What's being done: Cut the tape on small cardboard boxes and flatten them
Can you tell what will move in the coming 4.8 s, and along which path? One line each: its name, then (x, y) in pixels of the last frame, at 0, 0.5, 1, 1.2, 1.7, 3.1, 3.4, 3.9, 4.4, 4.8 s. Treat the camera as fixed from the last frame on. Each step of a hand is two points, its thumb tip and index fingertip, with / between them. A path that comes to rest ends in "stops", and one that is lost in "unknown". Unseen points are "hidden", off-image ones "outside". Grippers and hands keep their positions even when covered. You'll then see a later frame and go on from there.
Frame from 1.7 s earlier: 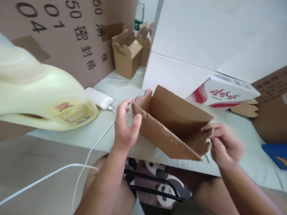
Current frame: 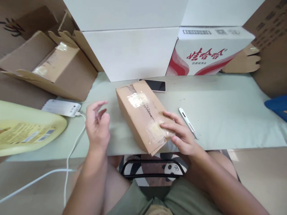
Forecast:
small taped cardboard box: (143, 116) (140, 121) (144, 123) (145, 124) (142, 124) (139, 126) stops
white utility knife: (188, 122) (182, 113) (203, 102) (201, 107) (170, 123) (158, 125) (157, 127) (158, 123) stops
left hand: (108, 113)/(106, 105) (130, 123)/(135, 112) (133, 124)/(140, 113) stops
right hand: (168, 139)/(158, 127) (179, 114)/(177, 111) (199, 101)/(205, 99) (189, 104)/(194, 108) (154, 124)/(163, 126) (151, 129)/(141, 121) (149, 132)/(140, 125) (152, 127)/(142, 120) (151, 125)/(142, 118) (155, 126)/(143, 121)

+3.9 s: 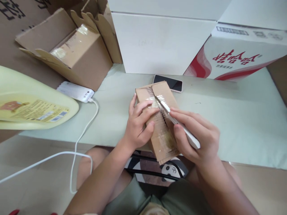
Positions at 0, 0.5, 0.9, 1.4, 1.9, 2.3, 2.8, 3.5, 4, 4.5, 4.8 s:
white utility knife: (178, 122) (178, 122) (180, 123) (183, 125) (187, 132) (220, 161) (216, 164) (212, 168) (209, 169) (251, 132) (200, 116)
right hand: (175, 125)/(167, 116) (174, 123)/(165, 114) (178, 125)/(168, 117) (181, 127)/(171, 120) (184, 130)/(175, 126) (220, 158)/(207, 162) unknown

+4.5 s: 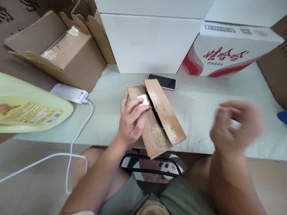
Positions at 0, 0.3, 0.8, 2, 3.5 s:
small taped cardboard box: (156, 118) (156, 118) (155, 117) (146, 104) (152, 101)
white utility knife: (235, 124) (193, 113) (204, 119) stops
left hand: (142, 118)/(150, 108) (142, 117)/(150, 109) (143, 118)/(151, 109) (121, 105)/(122, 105) (126, 113)/(126, 116)
right hand: (213, 111)/(210, 108) (189, 110)/(192, 106) (171, 144)/(173, 117) (188, 119)/(187, 106) (197, 113)/(197, 102)

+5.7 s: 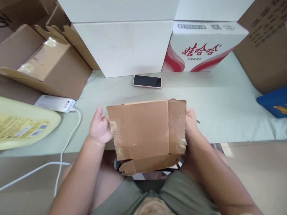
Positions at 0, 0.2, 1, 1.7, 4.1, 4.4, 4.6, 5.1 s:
small taped cardboard box: (147, 134) (146, 133) (135, 96) outside (233, 59) (229, 63) stops
left hand: (110, 109)/(118, 116) (125, 120)/(123, 113) (97, 98)/(98, 96) (112, 107)/(109, 109) unknown
right hand: (172, 112)/(175, 117) (171, 108)/(172, 114) (162, 122)/(163, 125) (271, 101)/(282, 103) (217, 67)/(220, 66) (189, 64)/(182, 60) (117, 71)/(113, 70) unknown

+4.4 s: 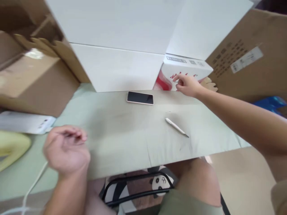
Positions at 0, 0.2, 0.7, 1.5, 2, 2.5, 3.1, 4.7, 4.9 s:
small taped cardboard box: (34, 81) (34, 81) (34, 81) (123, 150) (117, 150) (128, 136) (126, 137) (114, 123) (136, 111)
left hand: (67, 137)/(73, 137) (24, 143)/(44, 144) outside/(18, 157) (64, 137)/(54, 118) unknown
right hand: (179, 88)/(173, 84) (118, 91)/(113, 90) unknown

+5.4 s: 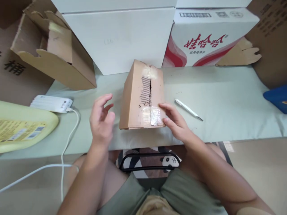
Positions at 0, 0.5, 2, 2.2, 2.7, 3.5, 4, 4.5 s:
small taped cardboard box: (143, 97) (142, 98) (155, 106) (156, 102) (153, 97) (142, 118) (144, 119) (145, 119)
left hand: (115, 111)/(112, 98) (131, 131)/(125, 112) (140, 121)/(143, 125) (140, 118)/(144, 117) (138, 116)/(137, 108) (133, 124)/(139, 111) stops
right hand: (162, 119)/(157, 106) (165, 126)/(157, 105) (185, 122)/(172, 103) (190, 117)/(175, 97) (191, 114)/(177, 97) (167, 126)/(159, 118) (184, 110)/(183, 107) unknown

